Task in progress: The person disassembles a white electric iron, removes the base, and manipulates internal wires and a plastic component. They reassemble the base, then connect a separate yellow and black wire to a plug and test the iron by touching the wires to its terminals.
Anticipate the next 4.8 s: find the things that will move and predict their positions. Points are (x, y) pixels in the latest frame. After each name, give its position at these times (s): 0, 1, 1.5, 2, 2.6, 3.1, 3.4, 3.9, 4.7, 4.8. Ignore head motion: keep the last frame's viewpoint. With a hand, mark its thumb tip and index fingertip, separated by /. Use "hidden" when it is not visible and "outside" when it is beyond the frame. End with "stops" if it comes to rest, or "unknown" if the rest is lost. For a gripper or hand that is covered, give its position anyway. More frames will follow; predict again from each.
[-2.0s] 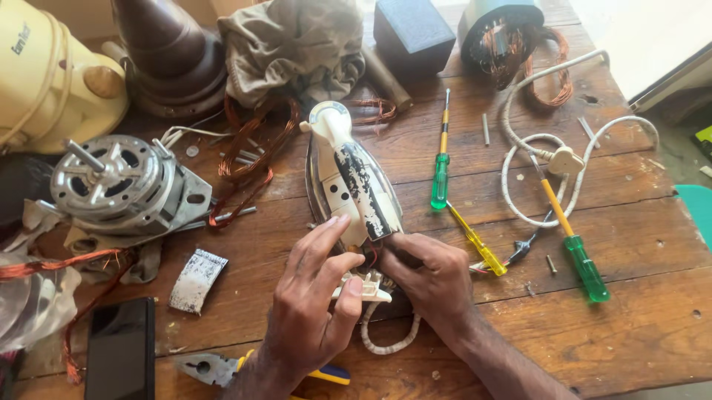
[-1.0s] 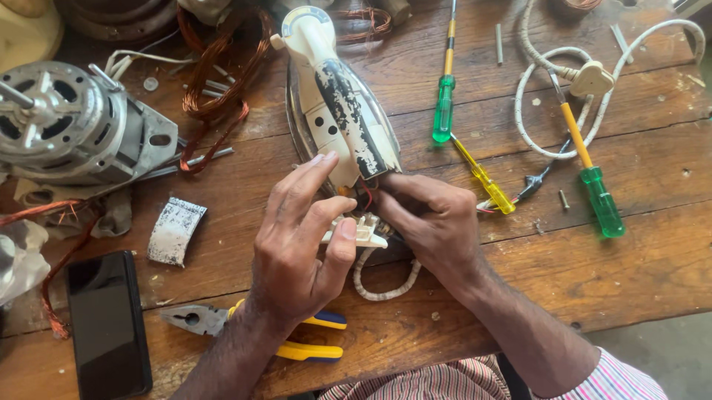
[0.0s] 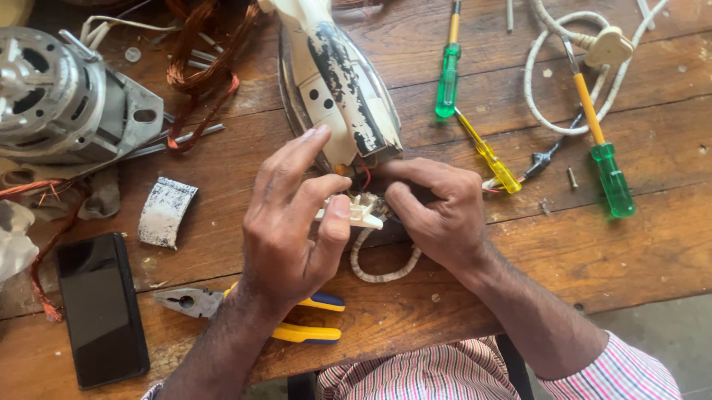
white plastic rear cover: (357, 212) (352, 196) (333, 182) (317, 173) (321, 176) (322, 177) (314, 166) (312, 141) (284, 138) (285, 137)
white braided power cord with plug: (387, 278) (436, 195) (415, 203) (395, 211) (390, 217) (436, 195) stops
small yellow tester screwdriver: (489, 154) (520, 148) (543, 142) (558, 141) stops
left hand: (337, 198)/(339, 179) (429, 251)/(404, 238) (374, 273)/(355, 274) (333, 279)/(314, 270) (357, 276)/(338, 271) (371, 212)/(364, 174) (368, 197)/(348, 183) (346, 179)/(329, 190) (342, 164)/(328, 180) (343, 164)/(329, 179)
right hand: (390, 183)/(381, 165) (453, 135)/(449, 122) (506, 161)/(486, 144) (461, 153)/(460, 149) (368, 182)/(367, 170) (397, 175)/(388, 159) (395, 173)/(384, 170) (401, 145)/(396, 146) (420, 129)/(412, 135) (420, 131)/(412, 137)

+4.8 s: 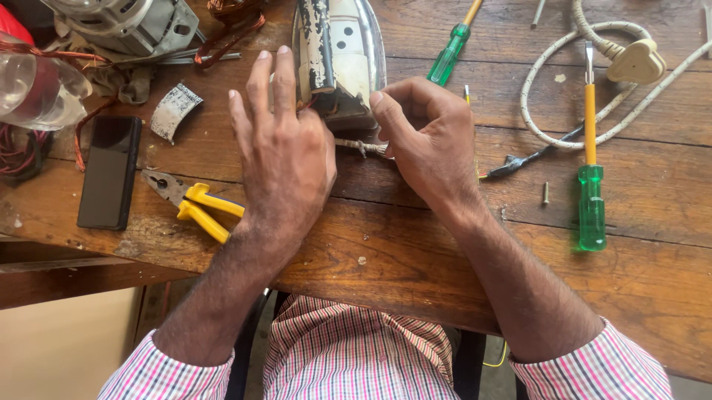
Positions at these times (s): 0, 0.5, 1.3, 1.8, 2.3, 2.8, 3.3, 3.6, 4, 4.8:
left hand: (317, 123)/(302, 134) (328, 127)/(307, 116) (326, 131)/(310, 119) (325, 135)/(308, 123) (327, 135)/(310, 123) (326, 135)/(309, 127) (328, 133)/(310, 127) (331, 132)/(314, 127) (328, 127)/(316, 121) (333, 131)/(325, 115)
right hand: (379, 99)/(377, 107) (380, 100)/(378, 108) (359, 123)/(355, 115) (362, 144)/(343, 121) (362, 144)/(349, 118) (368, 141)/(355, 118) (366, 135)/(360, 110) (369, 127)/(364, 103) (370, 131)/(365, 105) (354, 148)/(354, 112)

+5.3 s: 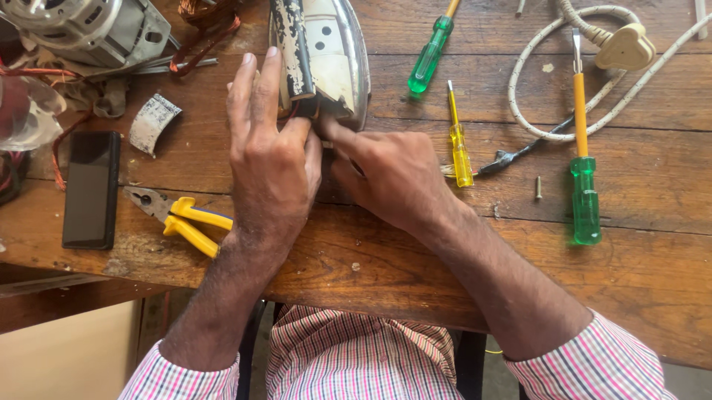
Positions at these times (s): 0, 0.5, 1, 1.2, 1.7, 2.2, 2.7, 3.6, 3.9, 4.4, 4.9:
white electric iron: (318, 53) (320, 54) (319, 52) (318, 51) (320, 47) (315, 49) (307, 44) (300, 43) (302, 43) (306, 53) (308, 50)
left hand: (310, 125)/(303, 115) (307, 123)/(303, 115) (303, 121)/(303, 110) (305, 123)/(302, 116) (305, 124)/(303, 123) (305, 127)/(299, 138) (300, 126)/(299, 120) (302, 127)/(300, 110) (302, 127)/(302, 111) (296, 123)/(297, 114) (295, 129)/(298, 113)
right hand: (336, 159)/(327, 122) (337, 158)/(333, 117) (329, 161)/(326, 137) (330, 163)/(326, 134) (335, 147)/(338, 129) (439, 152)/(457, 111) (321, 133)/(323, 110) (317, 123)/(316, 108) (315, 121)/(322, 107) (320, 121)/(329, 116) (321, 122)/(327, 115)

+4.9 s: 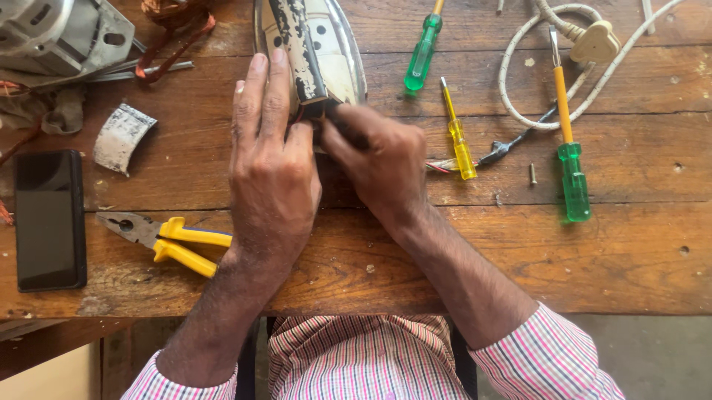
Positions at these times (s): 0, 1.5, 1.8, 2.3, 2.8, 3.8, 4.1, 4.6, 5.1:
left hand: (299, 132)/(301, 115) (300, 131)/(300, 118) (302, 130)/(300, 119) (299, 128)/(300, 118) (299, 128)/(300, 123) (300, 125)/(299, 123) (296, 129)/(295, 129) (297, 122)/(297, 129) (300, 125)/(298, 123)
right hand: (326, 122)/(330, 115) (326, 121)/(332, 115) (324, 120)/(330, 112) (325, 119)/(327, 114) (322, 126)/(327, 108) (319, 128)/(327, 115) (320, 125)/(325, 114) (345, 114)/(347, 103) (325, 132)/(331, 107)

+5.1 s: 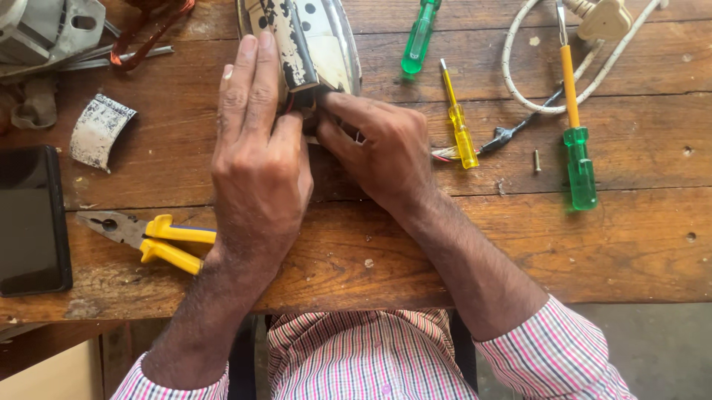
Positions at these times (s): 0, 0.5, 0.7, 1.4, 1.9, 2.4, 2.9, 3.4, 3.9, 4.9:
white electric iron: (300, 44) (297, 50) (295, 54) (290, 47) (294, 47) (295, 47) (295, 46) (292, 49) (283, 36) (275, 16)
white plastic rear cover: hidden hidden hidden (237, 66) (231, 71) (237, 85) (241, 88) (241, 93) (243, 94) (255, 125)
white braided power cord with plug: (446, 153) (446, 153) (446, 153) (446, 153) (446, 153) (446, 153) (446, 153) (446, 153) (446, 153) (324, 208)
left hand: (294, 115)/(291, 113) (290, 113)/(289, 115) (287, 114)/(290, 116) (289, 114)/(293, 114) (291, 114)/(288, 112) (277, 147)/(258, 103) (276, 153)/(225, 100) (272, 160)/(228, 117) (223, 135)/(199, 62) (297, 161)/(209, 73)
right hand: (321, 122)/(327, 95) (309, 115)/(318, 101) (307, 113)/(320, 102) (316, 104)/(312, 103) (312, 108)/(310, 94) (314, 115)/(319, 105) (312, 119)/(318, 103) (307, 118)/(321, 111) (351, 157)/(353, 117) (314, 107)/(322, 93)

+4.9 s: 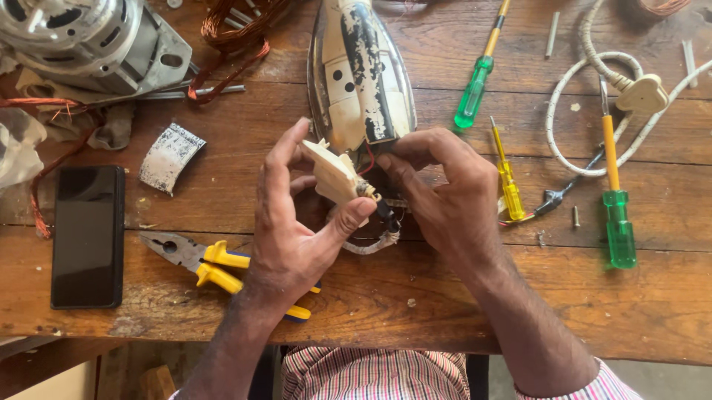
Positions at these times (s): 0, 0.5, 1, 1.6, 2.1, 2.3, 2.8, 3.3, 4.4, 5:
white plastic rear cover: (334, 173) (334, 175) (347, 194) (379, 193) (384, 191) (382, 191) (383, 187) (400, 183) (397, 190) (375, 198)
white braided power cord with plug: (370, 247) (373, 246) (403, 200) (385, 232) (387, 233) (387, 235) (387, 237) (393, 235) (389, 244) (392, 250)
small orange plastic cap: (347, 156) (347, 156) (347, 156) (347, 156) hidden hidden hidden (240, 179) hidden hidden
left hand: (371, 210)/(298, 123) (368, 209)/(302, 134) (343, 208)/(315, 186) (185, 106)/(164, 94) (180, 100)/(174, 102) (172, 95)/(162, 87) (320, 135)/(324, 136) (233, 194)/(257, 180) (292, 154)/(321, 162) (289, 163)/(308, 166)
right hand: (386, 160)/(396, 148) (390, 163)/(400, 150) (369, 231)/(376, 175) (415, 199)/(403, 172) (423, 201)/(411, 172) (422, 199)/(412, 172) (416, 198)/(407, 171) (445, 188)/(432, 166) (444, 186)/(436, 178) (426, 100)/(433, 66)

